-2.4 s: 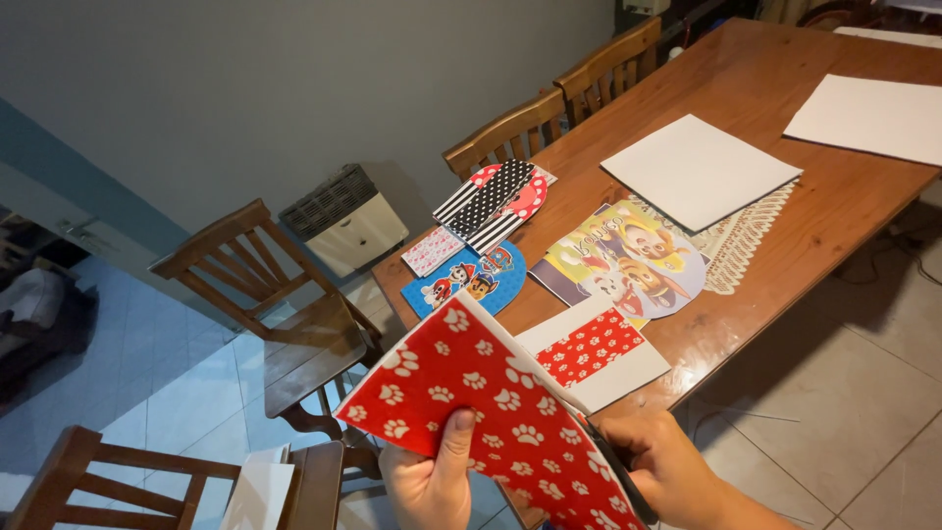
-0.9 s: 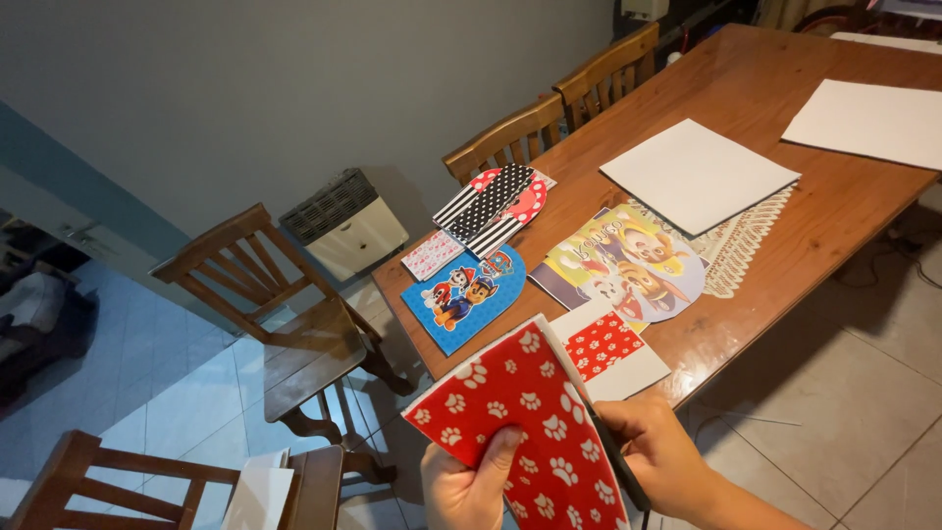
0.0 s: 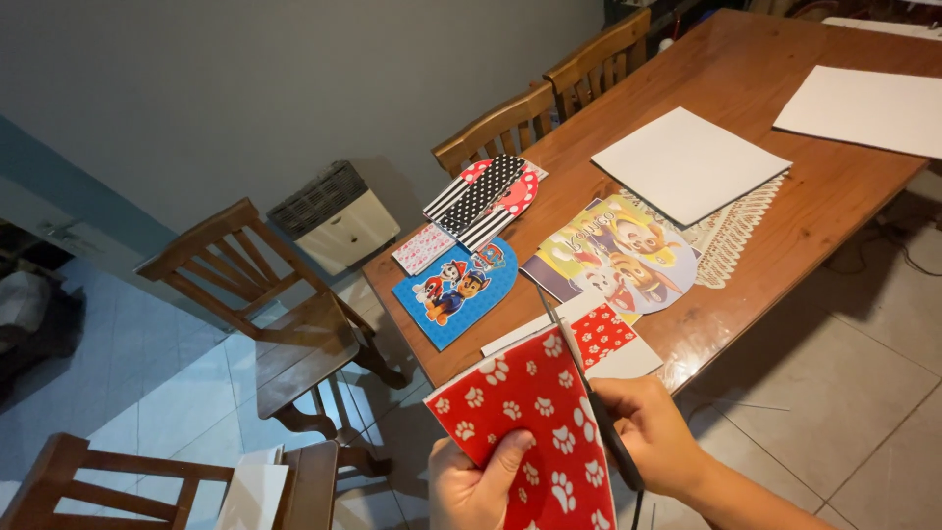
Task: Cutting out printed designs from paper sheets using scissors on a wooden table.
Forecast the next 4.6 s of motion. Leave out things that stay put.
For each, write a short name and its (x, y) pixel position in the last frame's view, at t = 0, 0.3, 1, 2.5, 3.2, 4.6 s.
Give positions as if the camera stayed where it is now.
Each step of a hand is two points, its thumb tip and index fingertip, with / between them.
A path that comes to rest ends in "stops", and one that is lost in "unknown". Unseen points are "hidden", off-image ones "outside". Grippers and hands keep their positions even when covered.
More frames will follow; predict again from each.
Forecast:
black-handled scissors: (592, 397) (646, 382) (687, 424) (620, 439) (641, 522) outside
red paw-print strip: (539, 439) (434, 424) (462, 297) (476, 306) stops
white sheet with red paw-print band: (601, 336) (601, 336) (601, 336) (538, 387) (552, 382) (554, 393)
left hand: (520, 428)/(512, 412) (425, 407)/(412, 411) (454, 325)/(447, 331) (554, 481)/(552, 478) (574, 474)/(568, 465) (582, 490)/(576, 479)
right hand: (568, 443)/(555, 409) (625, 408)/(614, 408) (658, 418)/(671, 428) (605, 466)/(619, 454) outside outside

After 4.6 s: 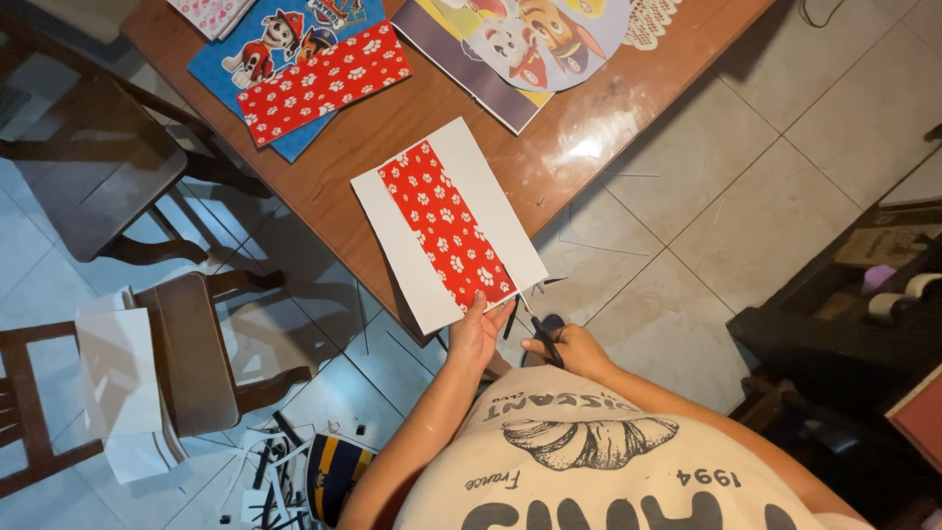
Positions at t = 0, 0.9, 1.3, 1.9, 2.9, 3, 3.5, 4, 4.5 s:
black-handled scissors: (537, 328) (538, 325) (538, 322) (560, 295) (627, 285) (624, 282) (627, 293) (623, 304) (632, 316)
white sheet with red paw-print band: (446, 227) (457, 239) (466, 241) (483, 238) (417, 206) (417, 205) (430, 231) (429, 244) (457, 250)
left hand: (479, 290)/(473, 278) (489, 301)/(484, 288) (494, 308)/(489, 294) (450, 254)/(441, 242) (405, 342)/(330, 258) (396, 329)/(310, 249) (406, 331)/(304, 248) (402, 334)/(324, 256) (420, 339)/(337, 261)
right hand: (521, 344)/(546, 364) (524, 338)/(548, 356) (525, 336)/(543, 351) (553, 319)/(573, 331) (624, 316)/(647, 311) (634, 315)/(646, 312) (598, 313)/(615, 318) (585, 325)/(590, 321) (586, 328)/(591, 327)

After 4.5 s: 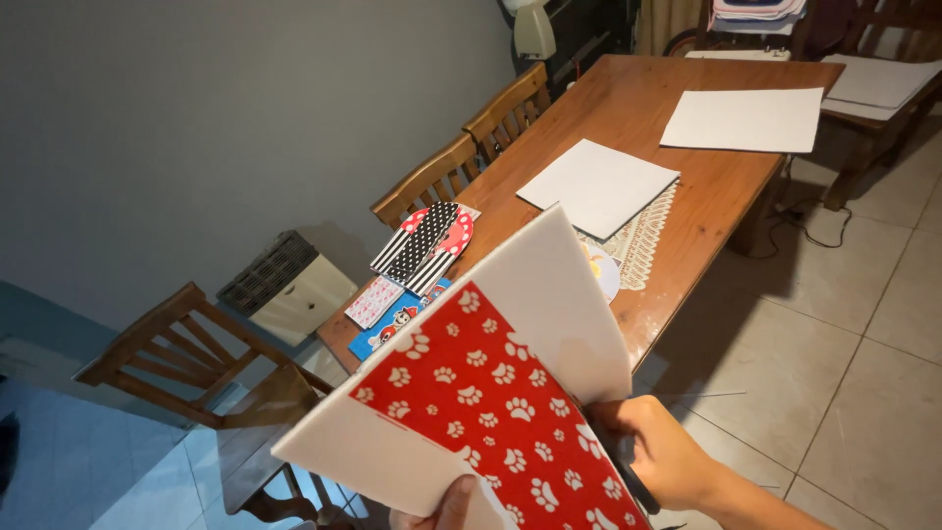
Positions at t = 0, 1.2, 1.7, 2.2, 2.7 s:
black-handled scissors: (608, 449) (609, 438) (611, 430) (612, 416) (608, 395)
white sheet with red paw-print band: (493, 420) (514, 423) (522, 418) (526, 414) (535, 408)
left hand: (466, 465)/(423, 426) (485, 472)/(456, 439) (487, 471)/(462, 438) (496, 460)/(471, 428) (496, 463)/(478, 434)
right hand: (575, 459)/(584, 462) (566, 453)/(566, 438) (574, 437)/(578, 433) (568, 426)/(573, 417) (569, 406)/(566, 396)

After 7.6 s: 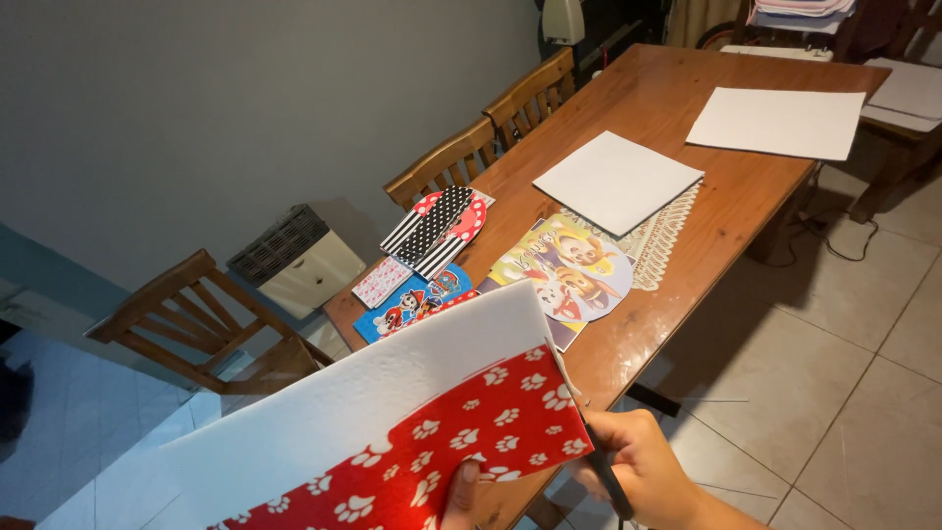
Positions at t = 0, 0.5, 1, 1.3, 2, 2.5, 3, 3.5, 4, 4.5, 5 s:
black-handled scissors: (593, 443) (601, 439) (590, 415) (592, 436) (596, 449) (590, 441) (588, 435) (586, 430) (583, 433) (586, 439) (588, 443)
white sheet with red paw-print band: hidden hidden (391, 438) (308, 384) (323, 376) (320, 379) (330, 382) (359, 383) (392, 388) (412, 398) (423, 404)
right hand: (564, 465)/(546, 433) (571, 456)/(585, 466) (577, 456)/(591, 466) (597, 508)/(618, 487) (599, 524)/(623, 490) (595, 511)/(641, 480) (589, 496)/(641, 477) (586, 472)/(636, 474) (585, 473)/(610, 477) (593, 479)/(628, 473) (581, 477)/(622, 474)

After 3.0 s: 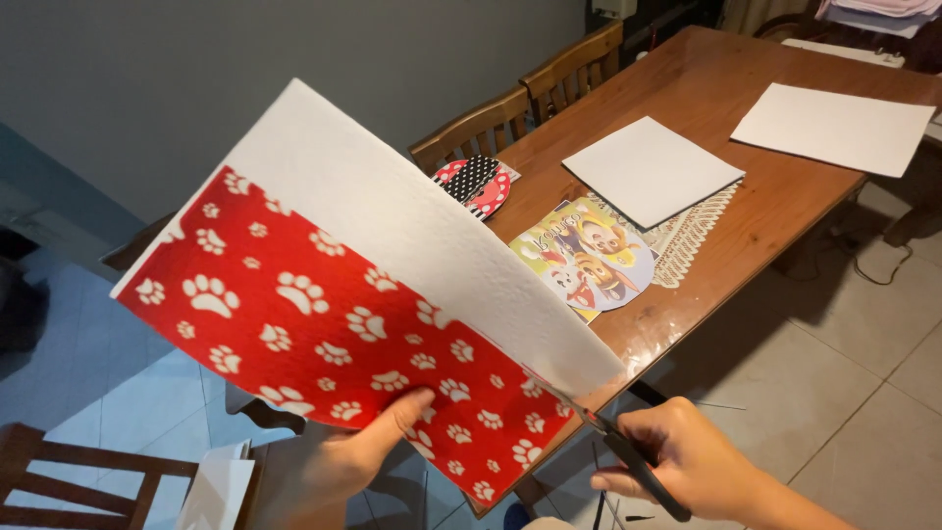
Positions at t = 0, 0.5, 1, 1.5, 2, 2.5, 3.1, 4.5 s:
white sheet with red paw-print band: (346, 336) (375, 341) (406, 350) (425, 362) (436, 369) (450, 387) (465, 396) (494, 412)
left hand: (426, 398)/(411, 358) (446, 398)/(433, 362) (464, 417)/(449, 383) (476, 424)/(461, 385) (490, 435)/(467, 395) (433, 389)/(404, 347) (454, 405)/(427, 357) (493, 414)/(475, 384)
right hand: (591, 482)/(646, 470) (591, 458)/(642, 467) (590, 460)/(615, 467) (597, 466)/(633, 465) (585, 462)/(627, 465) (590, 461)/(620, 470) (583, 464)/(623, 463) (571, 461)/(591, 455)

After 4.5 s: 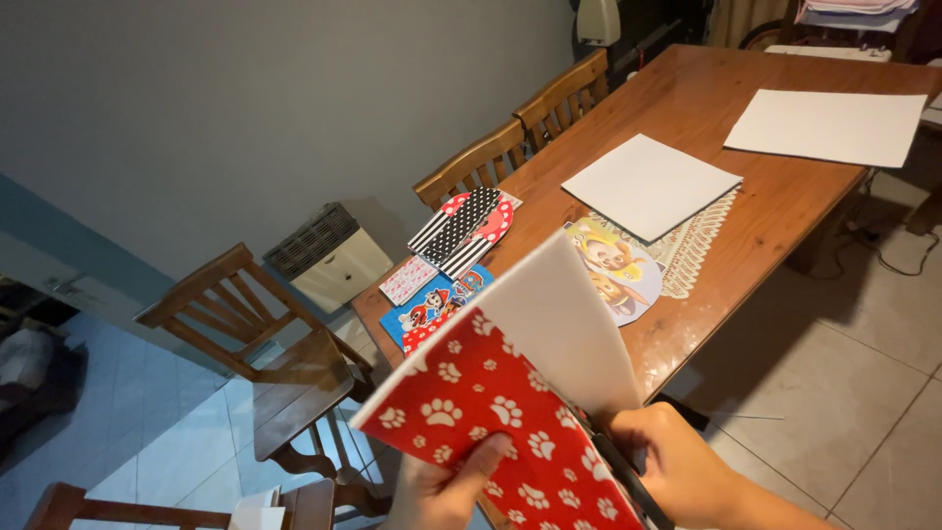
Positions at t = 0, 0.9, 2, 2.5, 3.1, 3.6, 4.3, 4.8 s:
black-handled scissors: (606, 449) (606, 448) (594, 442) (598, 379) (637, 400) (635, 400) (644, 393) (630, 399)
white sheet with red paw-print band: (500, 434) (515, 445) (523, 440) (483, 410) (482, 470) (488, 472) (492, 468) (513, 474)
left hand: (498, 436)/(481, 408) (517, 445)/(503, 417) (481, 420)/(487, 396) (441, 390)/(448, 380) (468, 433)/(486, 420) (478, 434)/(497, 420) (481, 430)/(482, 439) (500, 443)/(516, 442)
right hand: (581, 478)/(601, 471) (573, 460)/(597, 463) (548, 451)/(540, 423) (591, 446)/(606, 425) (661, 493)/(707, 431) (661, 494)/(702, 431) (664, 456)/(721, 415) (653, 463)/(705, 419)

